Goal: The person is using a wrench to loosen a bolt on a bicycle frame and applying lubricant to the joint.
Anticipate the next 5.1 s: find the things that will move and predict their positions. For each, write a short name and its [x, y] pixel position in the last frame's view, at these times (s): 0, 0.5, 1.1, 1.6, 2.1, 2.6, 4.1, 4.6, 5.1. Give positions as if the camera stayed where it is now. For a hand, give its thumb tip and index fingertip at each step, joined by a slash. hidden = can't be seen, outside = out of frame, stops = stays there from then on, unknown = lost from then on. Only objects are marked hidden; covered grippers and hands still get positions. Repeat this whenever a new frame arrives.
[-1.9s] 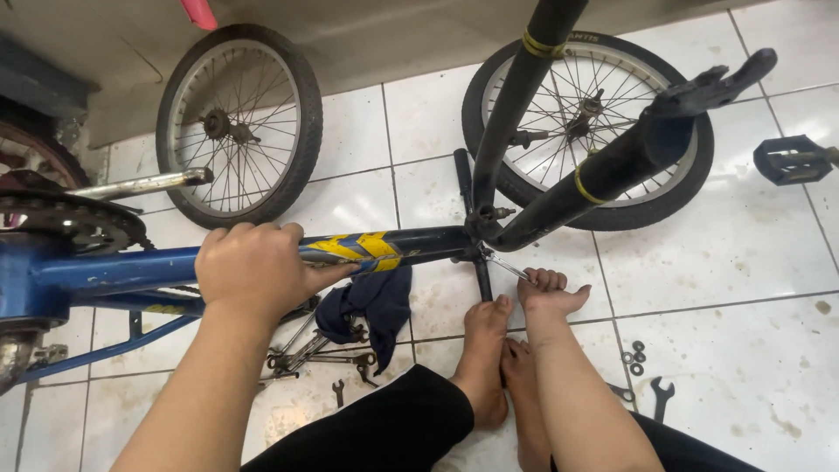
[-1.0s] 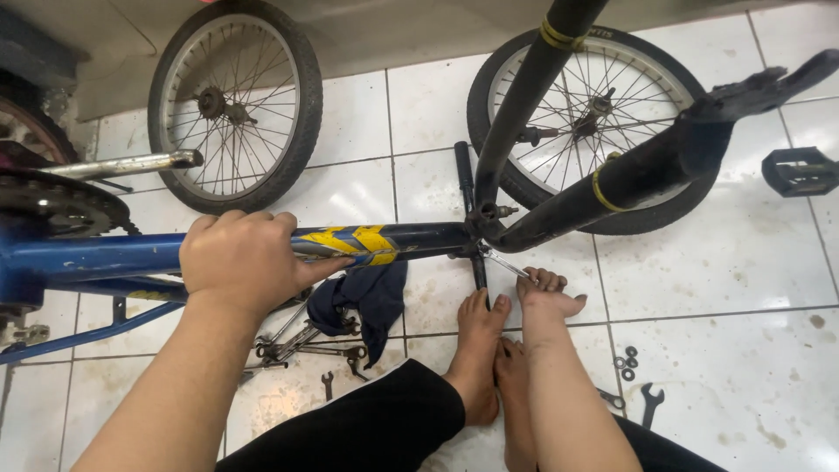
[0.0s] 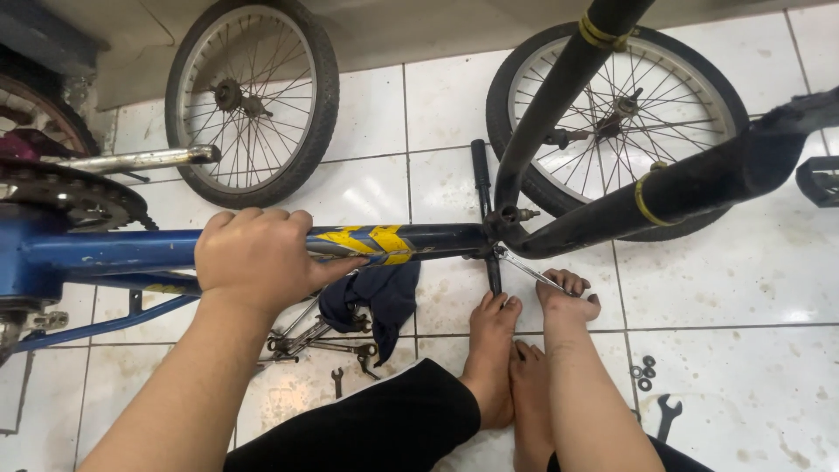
small silver wrench: [535, 274] [534, 272] [534, 270] [540, 277] [519, 283] [532, 265] [525, 258] [526, 253] [515, 276]
right hand: [595, 294]/[592, 287] [596, 287]/[593, 283] [598, 284]/[594, 277] [604, 275]/[593, 278] [525, 291]/[527, 279] [535, 271]/[539, 269] [525, 259]/[525, 265] [521, 253]/[524, 254] [509, 275]/[513, 281]

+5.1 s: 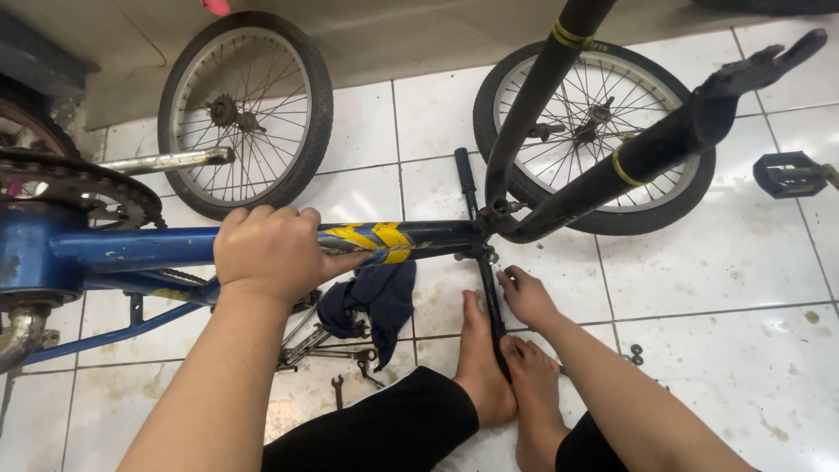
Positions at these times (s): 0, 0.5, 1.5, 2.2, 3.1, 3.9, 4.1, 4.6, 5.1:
small silver wrench: [505, 274] [492, 276] [485, 274] [476, 277] [472, 274] [474, 276] [474, 276] [482, 280] [475, 277]
right hand: [499, 273]/[503, 279] [487, 270]/[482, 281] [486, 287]/[472, 295] [477, 286]/[463, 291] [472, 276]/[459, 285] [470, 275]/[460, 289] [470, 276]/[460, 290] [479, 281]/[471, 298] [472, 275]/[462, 290]

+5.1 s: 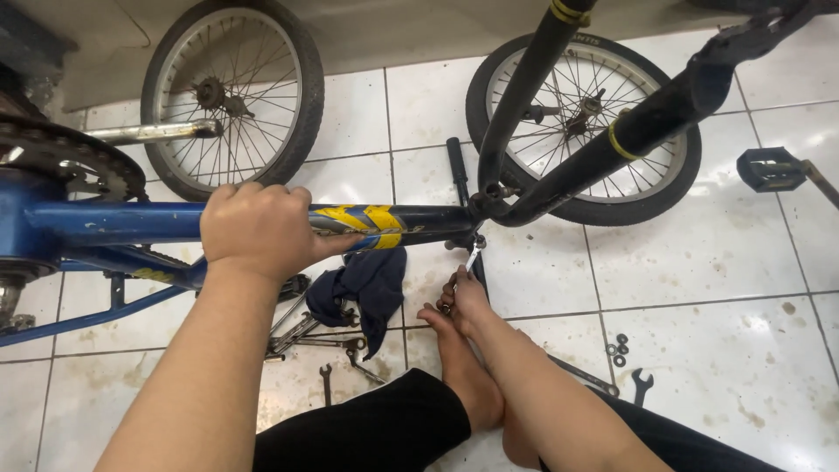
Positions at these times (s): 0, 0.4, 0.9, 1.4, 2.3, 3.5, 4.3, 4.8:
right hand: [466, 264]/[455, 279] [466, 259]/[454, 275] [469, 261]/[456, 283] [476, 267]/[463, 275] [477, 262]/[461, 276] [480, 262]/[470, 283] stops

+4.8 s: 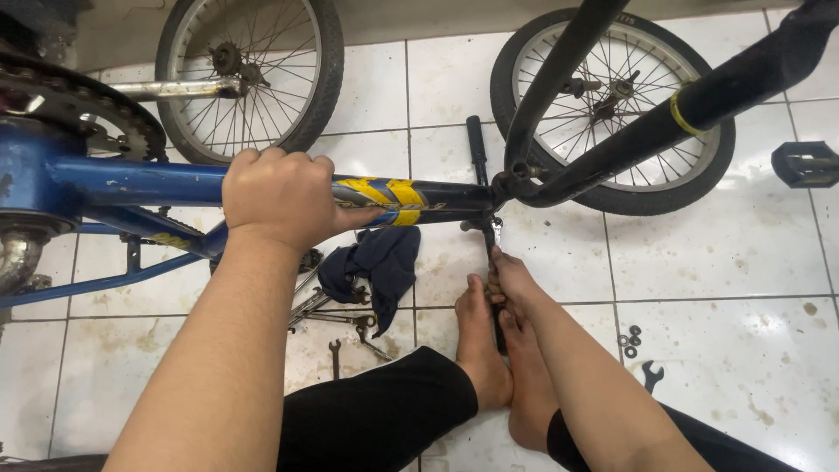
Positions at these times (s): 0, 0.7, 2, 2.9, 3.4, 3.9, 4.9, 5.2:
small silver wrench: [498, 244] [543, 242] [492, 244] [502, 245] [509, 241] [513, 238] [511, 234] [514, 261]
right hand: [496, 245]/[490, 266] [546, 240]/[546, 267] [495, 246]/[483, 267] [505, 243]/[505, 269] [512, 242]/[514, 273] [515, 236]/[519, 262] [517, 238]/[530, 259] [515, 265]/[526, 279]

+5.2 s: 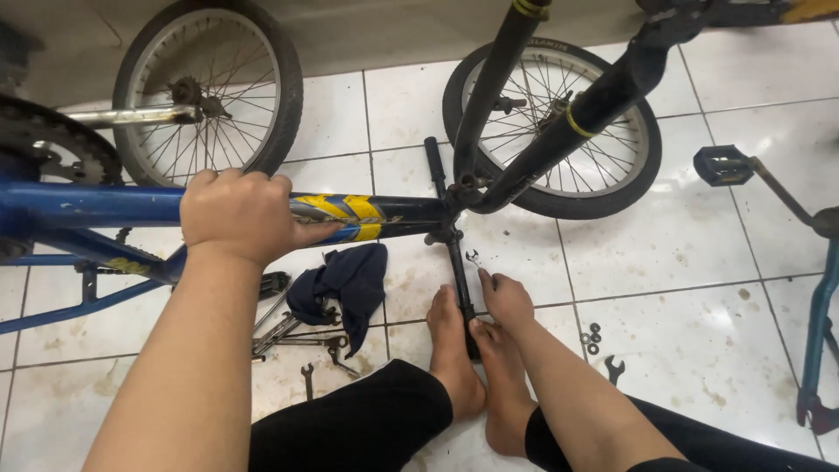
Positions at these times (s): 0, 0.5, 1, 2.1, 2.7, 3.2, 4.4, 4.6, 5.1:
small silver wrench: [481, 269] [500, 294] [501, 310] [469, 293] [453, 296] [481, 266] hidden hidden [478, 245]
blue bicycle frame with black fork: [337, 212] [317, 213] [335, 202] [355, 200] [356, 207] stops
left hand: [332, 230]/[273, 198] [331, 226]/[271, 202] [351, 220]/[339, 197] [380, 199]/[380, 204] [382, 207]/[381, 212] [380, 215]/[381, 220] [377, 213]/[382, 217] stops
right hand: [481, 272]/[494, 285] [512, 304]/[522, 304] [513, 326]/[519, 323] [471, 321]/[477, 312] [447, 333]/[461, 324] [489, 265]/[496, 284] [488, 240]/[498, 248] [470, 231]/[491, 242] [469, 239]/[487, 243]

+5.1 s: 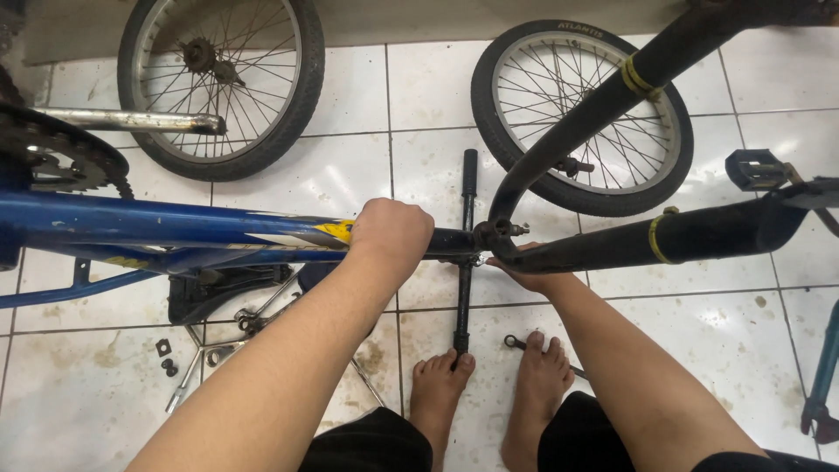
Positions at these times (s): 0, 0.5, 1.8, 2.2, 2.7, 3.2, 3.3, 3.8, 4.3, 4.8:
small silver wrench: [492, 261] [488, 262] [474, 281] [473, 282] [475, 283] [478, 285] [479, 286] [484, 280] [486, 277] [492, 280]
right hand: [484, 257]/[500, 258] [483, 255]/[497, 249] [476, 278]/[468, 306] [475, 281]/[465, 307] [476, 281]/[468, 309] [478, 280]/[476, 310] [479, 281]/[478, 310] [485, 280]/[487, 309] [488, 276]/[496, 305] [499, 291]/[502, 291]

